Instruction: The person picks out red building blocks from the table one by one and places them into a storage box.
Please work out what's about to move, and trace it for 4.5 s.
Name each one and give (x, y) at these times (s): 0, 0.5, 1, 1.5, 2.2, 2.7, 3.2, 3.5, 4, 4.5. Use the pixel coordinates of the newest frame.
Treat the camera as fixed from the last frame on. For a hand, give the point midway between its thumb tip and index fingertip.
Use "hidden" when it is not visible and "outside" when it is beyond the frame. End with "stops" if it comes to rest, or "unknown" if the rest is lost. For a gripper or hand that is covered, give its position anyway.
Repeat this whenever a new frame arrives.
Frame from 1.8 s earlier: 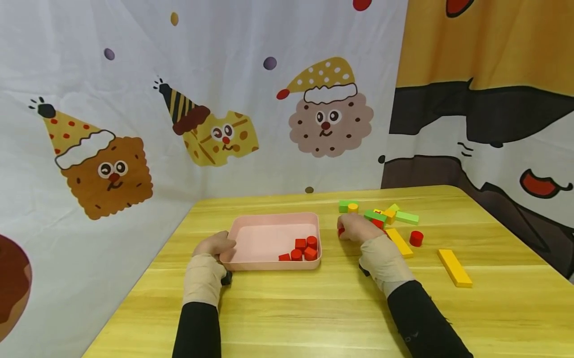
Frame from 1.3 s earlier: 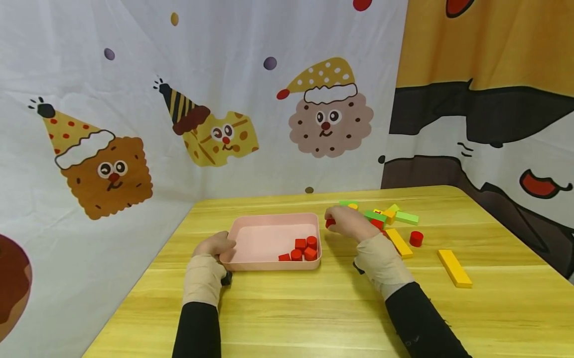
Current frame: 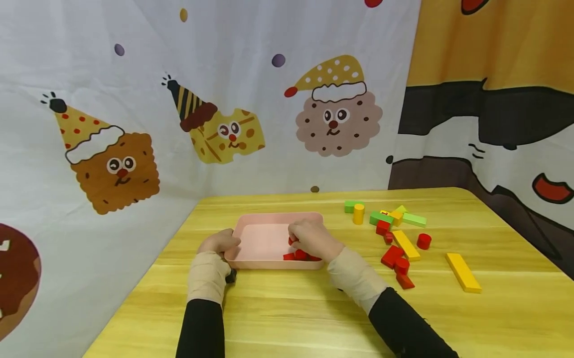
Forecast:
right hand: (295, 247) (293, 247) (296, 242) (327, 224) (374, 222) (382, 229) (384, 230) (383, 232) (381, 231) (382, 221)

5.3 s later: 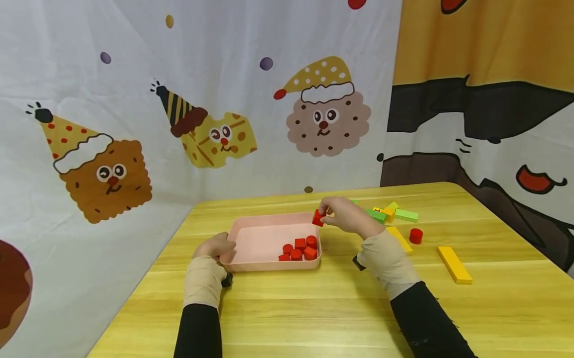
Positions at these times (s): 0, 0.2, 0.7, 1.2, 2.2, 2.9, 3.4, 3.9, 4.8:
red cube block: (318, 218) (312, 219) (311, 229) stops
small red cylinder block: (381, 234) (381, 234) (381, 234) (381, 234) (381, 234) (381, 234) (381, 234) (381, 236) (342, 227)
right hand: (324, 220) (318, 221) (313, 229) unknown

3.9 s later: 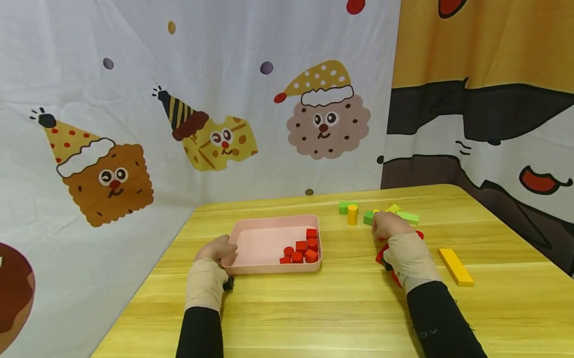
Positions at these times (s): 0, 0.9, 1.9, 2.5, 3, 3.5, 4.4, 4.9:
small red cylinder block: (381, 238) (343, 229) (303, 230) (296, 238) stops
right hand: (379, 237) (342, 226) (304, 233) (299, 239) (300, 239) (305, 235) (362, 217) (402, 228)

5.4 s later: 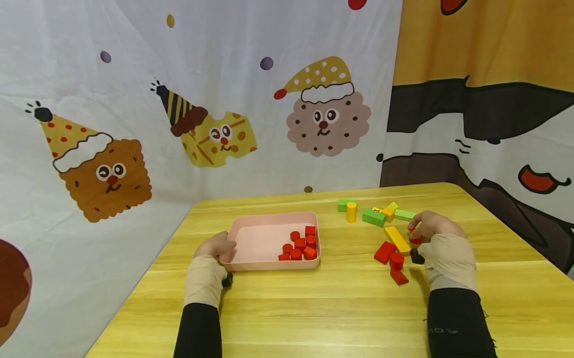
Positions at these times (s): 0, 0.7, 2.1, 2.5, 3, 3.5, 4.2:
red cylinder block: (416, 237) (404, 228) (362, 214) (340, 213) (304, 226) (280, 240) (270, 254)
right hand: (413, 235) (406, 225) (361, 213) (338, 213) (300, 228) (279, 241) (271, 259)

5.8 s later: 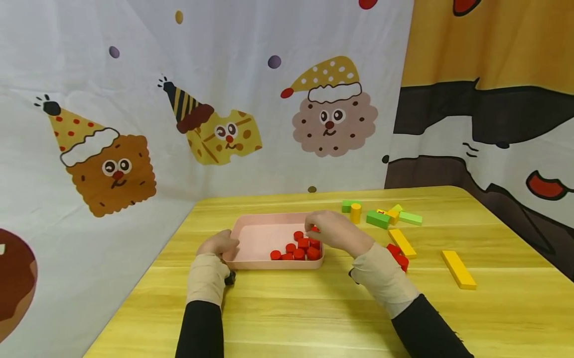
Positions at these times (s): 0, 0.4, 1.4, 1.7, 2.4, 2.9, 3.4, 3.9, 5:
red cylinder block: (403, 263) (403, 263) (403, 263) (403, 263) (400, 262) (393, 251) (370, 236) (343, 228) (289, 228)

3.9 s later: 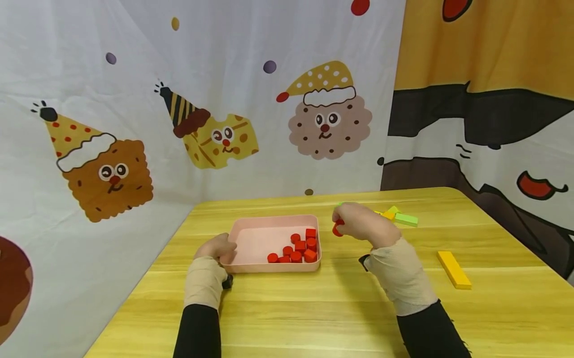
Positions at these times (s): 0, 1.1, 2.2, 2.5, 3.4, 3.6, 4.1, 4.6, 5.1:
red cylinder block: (339, 229) (286, 230) (276, 247) stops
right hand: (340, 230) (286, 232) (277, 249) (277, 248) (325, 241) (337, 243) (368, 240) (382, 254) (385, 257)

